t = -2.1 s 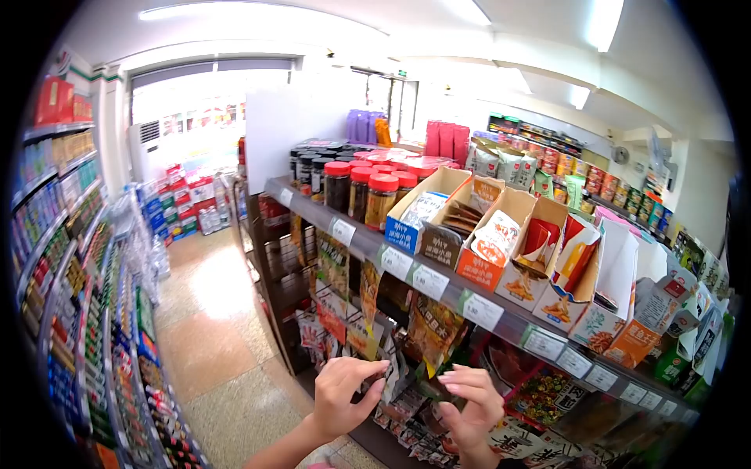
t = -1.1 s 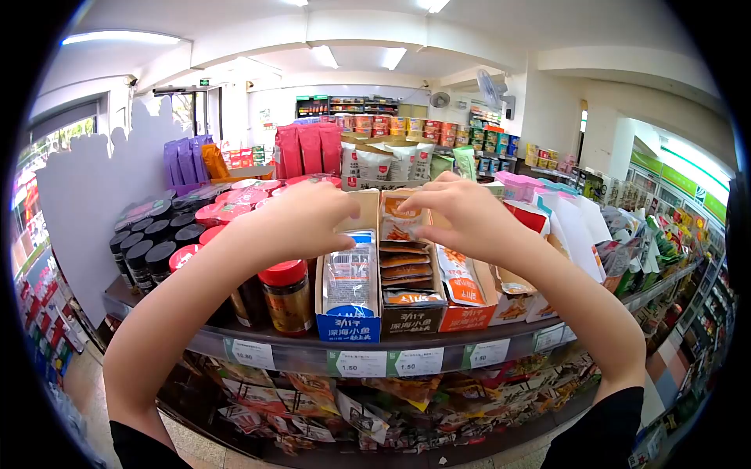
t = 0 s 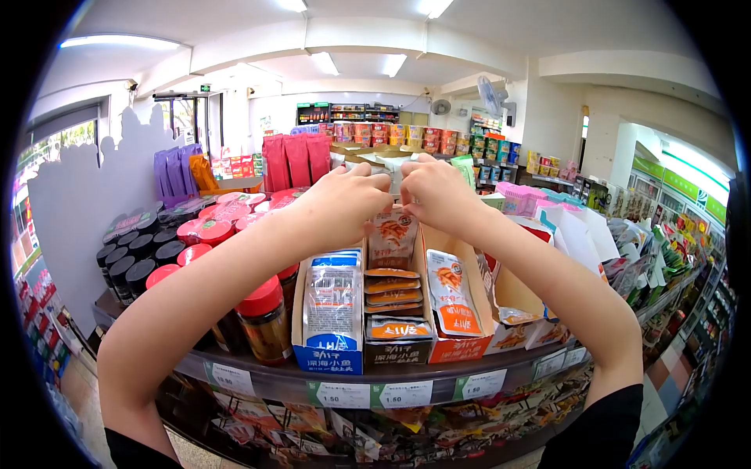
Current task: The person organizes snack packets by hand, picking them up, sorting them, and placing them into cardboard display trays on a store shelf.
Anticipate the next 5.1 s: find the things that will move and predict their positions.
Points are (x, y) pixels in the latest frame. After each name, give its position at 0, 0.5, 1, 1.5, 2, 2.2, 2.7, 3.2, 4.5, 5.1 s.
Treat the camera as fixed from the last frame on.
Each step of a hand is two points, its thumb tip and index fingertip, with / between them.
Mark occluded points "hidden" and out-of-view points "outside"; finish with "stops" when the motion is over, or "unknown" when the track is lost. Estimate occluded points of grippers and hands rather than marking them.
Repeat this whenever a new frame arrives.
orange and white fish snack packet: hidden hidden hidden (391, 247) (392, 248) (394, 244) (413, 180) (375, 215) (393, 238) (402, 236)
left hand: (366, 226)/(384, 208) (360, 234)/(383, 222) (356, 236)/(381, 222) (361, 232)/(380, 211) (362, 245)/(384, 223) (361, 257)/(384, 238) (361, 207)/(349, 202) (354, 159)/(347, 157) (363, 262)/(361, 252) (371, 272)/(372, 264)
right hand: (410, 208)/(411, 204) (403, 264)/(410, 250) (406, 245)/(412, 245) (404, 217)/(405, 216) (405, 222)/(408, 212) (398, 224)/(402, 215) (449, 155)/(455, 153) (433, 195)/(436, 167) (415, 230)/(420, 227) (413, 218)/(417, 216)

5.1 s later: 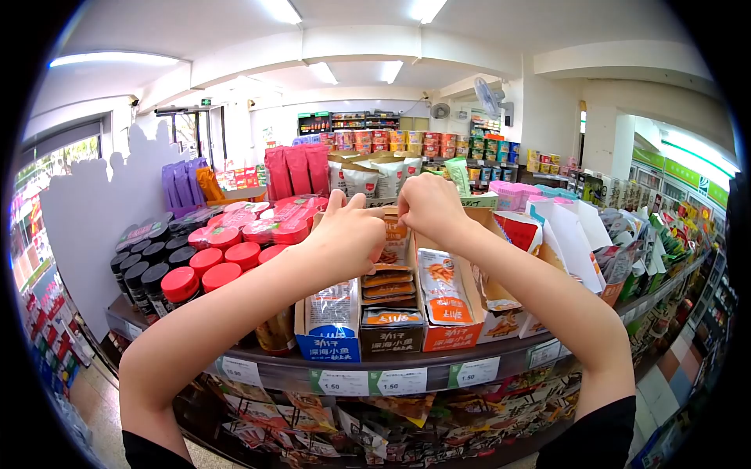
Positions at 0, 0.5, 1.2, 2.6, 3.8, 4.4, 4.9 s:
orange and silver fish snack packet: hidden hidden hidden hidden (382, 264) (386, 254) (384, 292)
left hand: (367, 267)/(367, 260) (369, 221)/(367, 220) (369, 246)/(360, 235) (379, 244)/(371, 236) (373, 239)/(371, 235) (367, 215)/(373, 217) (379, 217)/(365, 217)
right hand: (405, 217)/(409, 216) (397, 253)/(403, 242) (406, 227)/(412, 223) (407, 280)/(421, 261) (401, 265)/(404, 260) (397, 232)/(392, 213) (399, 230)/(404, 223)

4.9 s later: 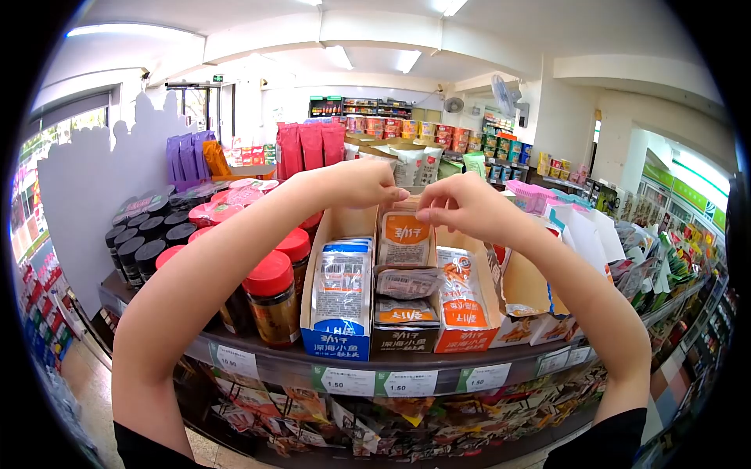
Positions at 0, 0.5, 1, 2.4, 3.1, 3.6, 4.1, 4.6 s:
left hand: (398, 206)/(382, 205) (394, 206)/(382, 205) (395, 201)/(388, 196) (391, 202)/(393, 192) (378, 223)/(390, 215) (378, 224)/(402, 209) (389, 213)/(398, 202) (397, 208)/(402, 206)
right hand: (421, 222)/(426, 215) (439, 248)/(427, 239) (427, 218)/(418, 206) (415, 206)/(411, 205) (412, 217)/(412, 207) (423, 263)/(419, 259) (426, 222)/(422, 223) (422, 228)/(425, 223)

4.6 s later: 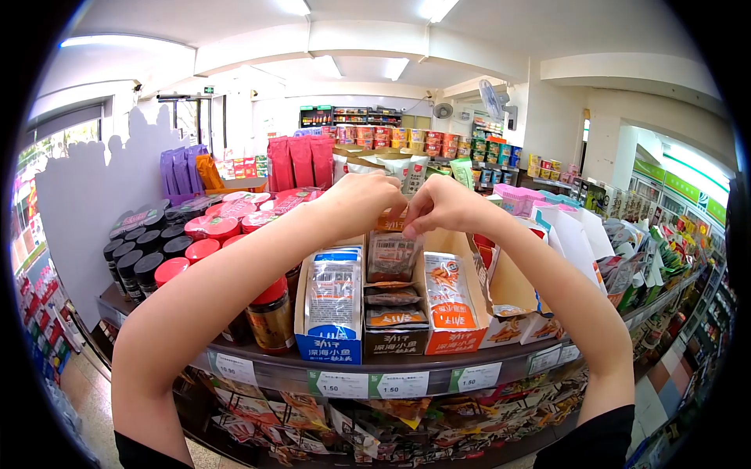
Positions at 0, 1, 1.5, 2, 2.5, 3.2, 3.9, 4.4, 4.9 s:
orange and white fish snack packet: (391, 252) (392, 254) (392, 256) (391, 255) (390, 255) (431, 238) (432, 275) (439, 273) (416, 201)
left hand: (384, 217)/(389, 214) (384, 228)/(380, 218) (385, 233)/(381, 222) (389, 234)/(380, 222) (377, 221)/(389, 222) (395, 213)/(387, 225) (386, 269)/(385, 224) (389, 239)/(388, 215) (368, 218)/(373, 211)
right hand: (408, 235)/(411, 230) (410, 234)/(409, 225) (408, 243)/(407, 227) (409, 264)/(404, 227) (408, 248)/(408, 242) (469, 227)/(469, 220) (455, 240)/(452, 237) (412, 228)/(421, 230) (444, 159)/(445, 162)

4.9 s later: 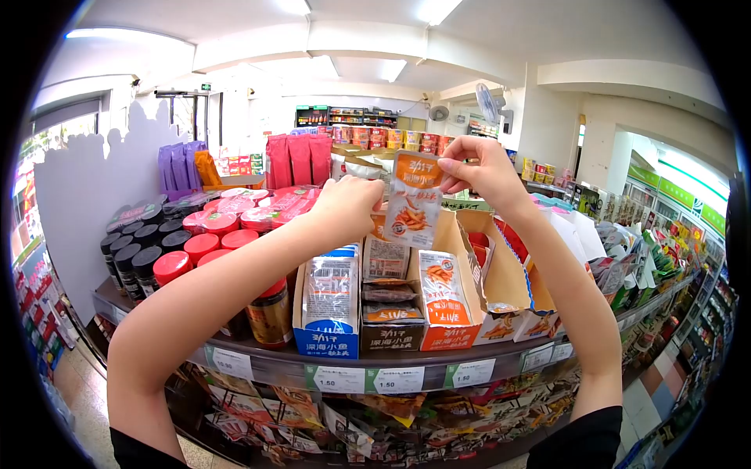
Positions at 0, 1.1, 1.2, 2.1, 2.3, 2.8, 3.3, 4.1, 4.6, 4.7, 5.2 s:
orange and white fish snack packet: (413, 199) (421, 181) (414, 186) (393, 224) (397, 223) hidden hidden hidden hidden hidden hidden
orange and white fish snack packet: (385, 258) (385, 258) (385, 258) (385, 258) (385, 258) (389, 253) (390, 243) (397, 210) (392, 245) stops
left hand: (366, 216)/(371, 210) (377, 237)/(374, 224) (378, 247)/(374, 216) (375, 232)/(387, 205) (375, 234)/(380, 227) (398, 225)/(378, 223) (414, 176)/(380, 220) (402, 172)/(371, 215) (382, 181)/(371, 212) (377, 200)/(363, 199) (367, 230)/(374, 227)
right hand: (441, 160)/(442, 163) (453, 152)/(455, 156) (445, 159)/(447, 162) (412, 220)/(414, 214) (407, 220)/(414, 212) (414, 230)/(415, 223) (420, 211)/(430, 216) (418, 180)/(411, 169) (395, 212)/(385, 205) (394, 217)/(385, 210) (399, 230)/(398, 215)

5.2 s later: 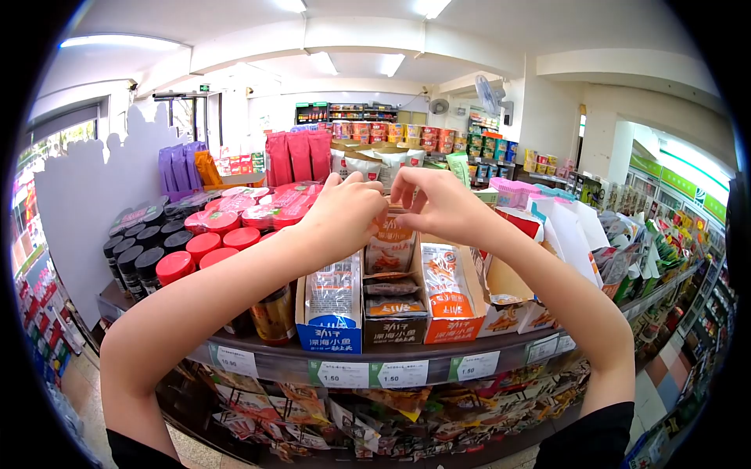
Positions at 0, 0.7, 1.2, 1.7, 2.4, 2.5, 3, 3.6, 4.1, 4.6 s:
orange and white fish snack packet: hidden (390, 248) (391, 250) (393, 245) (407, 228) (400, 236) (393, 246) (396, 241) (409, 228) (395, 237)
orange and silver fish snack packet: (391, 287) (391, 287) (391, 287) (391, 287) (391, 287) (391, 287) (391, 287) (400, 284) (402, 271) (402, 283)
left hand: (368, 224)/(375, 221) (374, 219)/(369, 217) (370, 222)/(386, 207) (387, 211)/(390, 200) (384, 188)/(372, 211) (388, 191)/(373, 210) (371, 211)/(373, 192) (390, 295)/(388, 277) (386, 269)/(386, 263) (390, 292)/(376, 282)
right hand: (399, 223)/(398, 208) (413, 213)/(411, 211) (413, 225)/(407, 222) (412, 206)/(417, 211) (423, 193)/(419, 175) (410, 195)/(404, 183) (395, 216)/(393, 207) (399, 227)/(398, 221) (407, 225)/(399, 221) (403, 224)/(405, 211)

